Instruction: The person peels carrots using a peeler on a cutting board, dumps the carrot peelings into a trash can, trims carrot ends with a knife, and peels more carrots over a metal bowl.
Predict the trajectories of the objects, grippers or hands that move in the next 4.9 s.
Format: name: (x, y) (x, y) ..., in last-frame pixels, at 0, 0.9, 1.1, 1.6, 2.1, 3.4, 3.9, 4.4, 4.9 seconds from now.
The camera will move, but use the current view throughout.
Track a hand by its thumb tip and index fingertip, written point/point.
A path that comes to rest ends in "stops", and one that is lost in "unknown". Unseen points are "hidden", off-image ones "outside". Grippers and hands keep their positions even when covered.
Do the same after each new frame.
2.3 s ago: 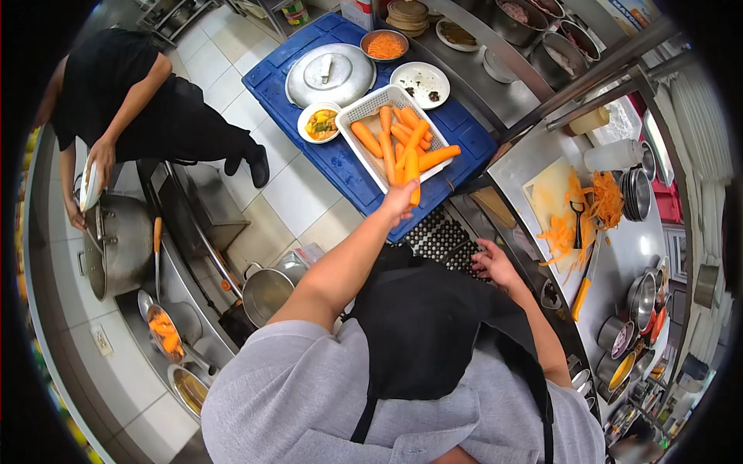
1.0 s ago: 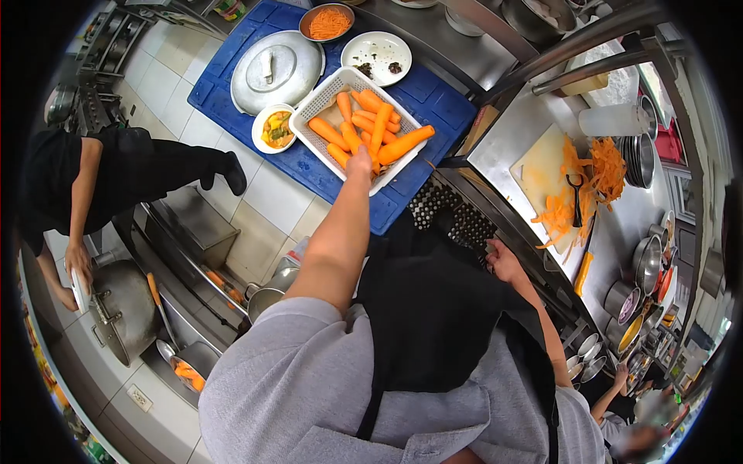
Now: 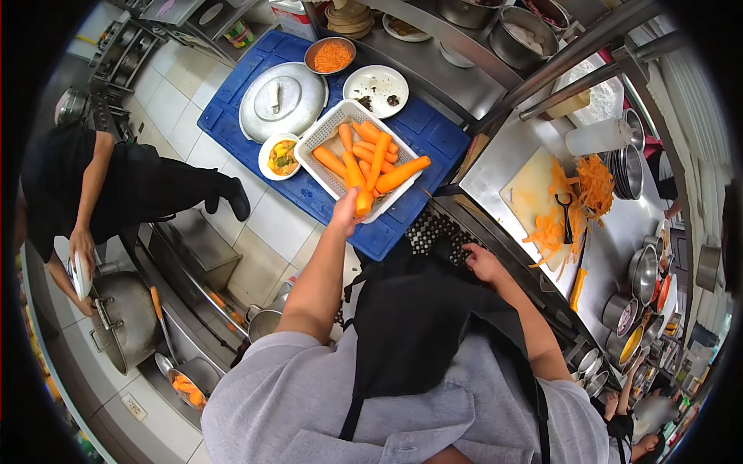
thick peeled carrot: (358, 184) (365, 190) (357, 182) (337, 122) hidden (344, 161) (209, 34) outside outside
left hand: (357, 187)/(360, 192) (371, 193)/(367, 200) (367, 194)/(366, 200) (332, 132)/(341, 130) unknown
right hand: (468, 261)/(465, 248) (411, 164)/(418, 157) (411, 169)/(416, 166) (412, 185)/(417, 173) (415, 208)/(422, 179) (407, 177)/(409, 166) (413, 197)/(415, 176) (419, 241)/(421, 230) (423, 261)/(429, 250)

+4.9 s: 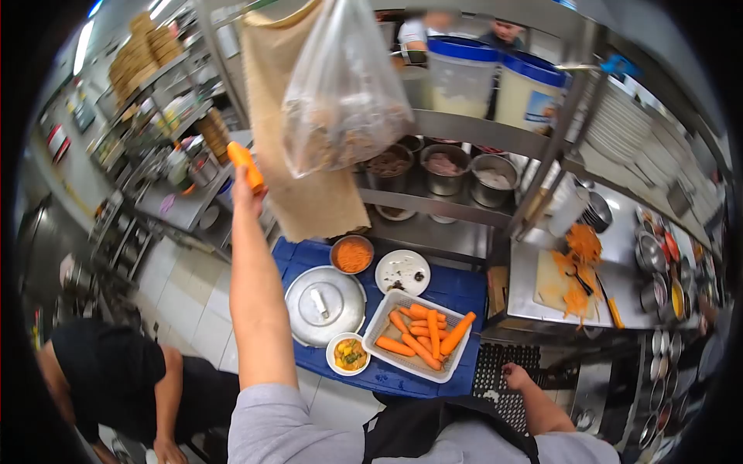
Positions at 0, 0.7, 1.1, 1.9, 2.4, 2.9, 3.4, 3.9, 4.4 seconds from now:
thick peeled carrot: (246, 167) (320, 214) (458, 239) (608, 264) (612, 248) stops
peeled carrot: hidden hidden (475, 240) (637, 272) (627, 254) (620, 255) stops
left hand: (244, 163)/(251, 166) (322, 207)/(328, 202) (468, 244)/(476, 241) (619, 274)/(610, 266) (619, 264)/(616, 249) (559, 313)/(556, 301) (571, 312)/(570, 295) stops
right hand: (505, 378)/(504, 369) (528, 389)/(523, 383) (536, 360)/(531, 355) (631, 275)/(631, 271) (622, 265)/(628, 253) (619, 310)/(618, 303) (599, 303)/(597, 298) (597, 332)/(595, 328) (590, 357)/(590, 353)

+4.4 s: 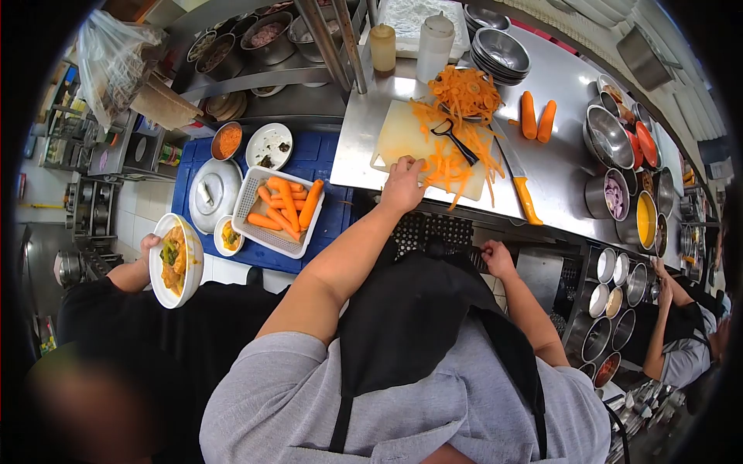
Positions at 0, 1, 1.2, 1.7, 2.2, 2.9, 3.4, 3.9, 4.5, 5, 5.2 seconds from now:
black Y-shaped peeler: (454, 139) (454, 139) (454, 139) (454, 139) (454, 139) (457, 149) (443, 142) (428, 133) (490, 152) (477, 142) (479, 160)
left hand: (422, 188)/(422, 162) (419, 194)/(417, 163) (419, 194)/(415, 163) (419, 194)/(416, 162) (420, 191)/(414, 160) (427, 159)/(424, 140) (413, 114)/(418, 93) (400, 139)/(408, 130) (436, 120)/(431, 103) (429, 126)/(430, 122) (433, 171)/(427, 154)
right hand: (484, 255)/(485, 248) (482, 269)/(481, 264) (483, 267)/(483, 264) (483, 264)/(483, 260) (478, 260)/(476, 256) (483, 161)/(479, 148) (459, 155)/(462, 142) (435, 144)/(437, 137) (492, 166)/(493, 163) (495, 144)/(495, 136) (490, 189)/(494, 182)

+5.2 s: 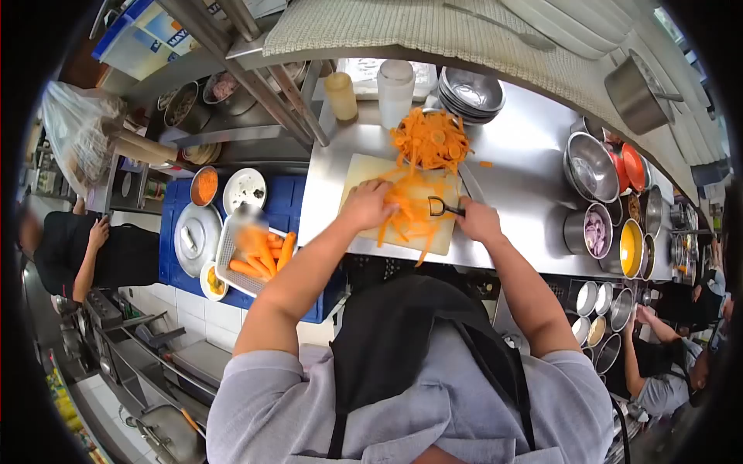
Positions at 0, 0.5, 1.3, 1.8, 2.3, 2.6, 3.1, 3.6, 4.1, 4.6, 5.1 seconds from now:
black Y-shaped peeler: (448, 209) (406, 209) (464, 194) (394, 186) (472, 219) (457, 208) (456, 213) (456, 213) (456, 213) hidden hidden
small metal bowl: (431, 140) (431, 140) (431, 140) (431, 140) (431, 140) (431, 140) (440, 146) (440, 151) (295, 299) (214, 360) (150, 331)
bunch of loose carrot peelings: (410, 213) (408, 216) (397, 196) (393, 195) (418, 192) (420, 194) (442, 135) (439, 143) (298, 289) (211, 356) (146, 329)
left hand: (395, 232)/(390, 213) (402, 216)/(393, 179) (423, 250)/(436, 226) (397, 216)/(381, 175) (420, 204)/(417, 174) (407, 203)/(411, 191) (444, 127)/(445, 115) (443, 136)/(439, 125) (272, 323)/(261, 316) (194, 376)/(188, 375) (132, 336)/(129, 333)
right hand: (457, 244)/(463, 234) (421, 216)/(424, 208) (454, 211)/(456, 201) (402, 201)/(400, 188) (470, 243)/(479, 223) (462, 233)/(471, 212) (450, 164)/(448, 158) (459, 173)/(457, 165) (321, 323)/(309, 315) (219, 372)/(215, 371) (147, 336)/(145, 335)

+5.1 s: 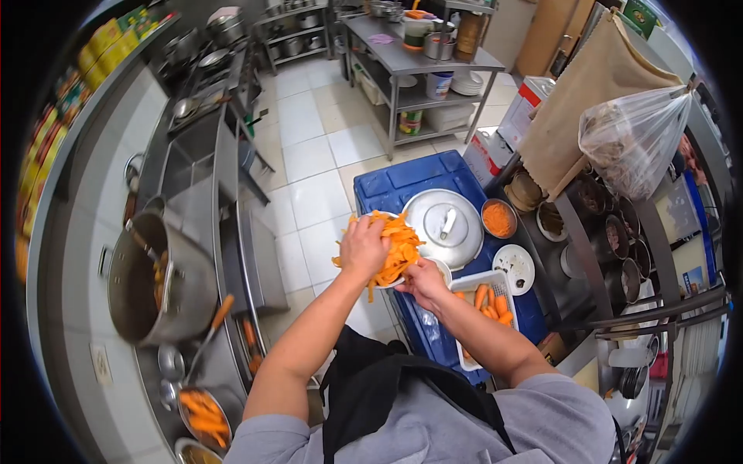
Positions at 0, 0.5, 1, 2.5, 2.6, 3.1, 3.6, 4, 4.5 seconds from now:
small metal bowl: (381, 249) (328, 132) (306, 78) (319, 16) (324, 13) (348, 29) stops
bunch of loose carrot peelings: (388, 246) (350, 151) (320, 99) (323, 29) (329, 26) (352, 42) (356, 49) stops
left hand: (384, 236)/(382, 225) (327, 115)/(327, 109) (305, 65)/(305, 61) (322, 8)/(323, 6) (328, 6)/(329, 4) (354, 8)/(355, 8) (351, 24)/(351, 24) (354, 23)/(354, 25) (337, 21)/(337, 21)
right hand: (404, 269)/(399, 262) (339, 136)/(336, 133) (313, 75)/(310, 75) (319, 15)/(319, 15) (324, 14)/(324, 14) (342, 27)/(342, 28) (342, 30)/(341, 32) (348, 30)/(348, 31) (348, 27)/(349, 29)

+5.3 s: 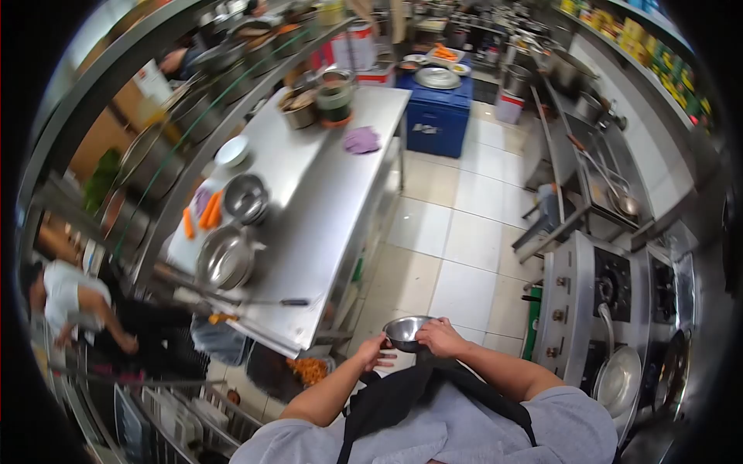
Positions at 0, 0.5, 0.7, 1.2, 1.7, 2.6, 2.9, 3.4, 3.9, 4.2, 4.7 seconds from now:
small metal bowl: (410, 333) (450, 194) (456, 160) (499, 95) (487, 69) (466, 32) (438, 23) (426, 22) stops
left hand: (383, 332)/(390, 346) (436, 191)/(437, 192) (444, 157)/(444, 158) (489, 89)/(490, 90) (479, 64)/(479, 65) (463, 28)/(463, 29) (441, 21)/(440, 23) (437, 22)/(440, 25) (432, 22)/(430, 21) (426, 21)/(425, 21) (418, 18)/(416, 19)
right hand: (423, 342)/(420, 342) (504, 207)/(496, 191) (527, 223)/(522, 217) (530, 153)/(528, 149) (529, 103)/(527, 102) (506, 26)/(506, 28) outside outside outside (457, 15)/(457, 16) (443, 16)/(440, 16)

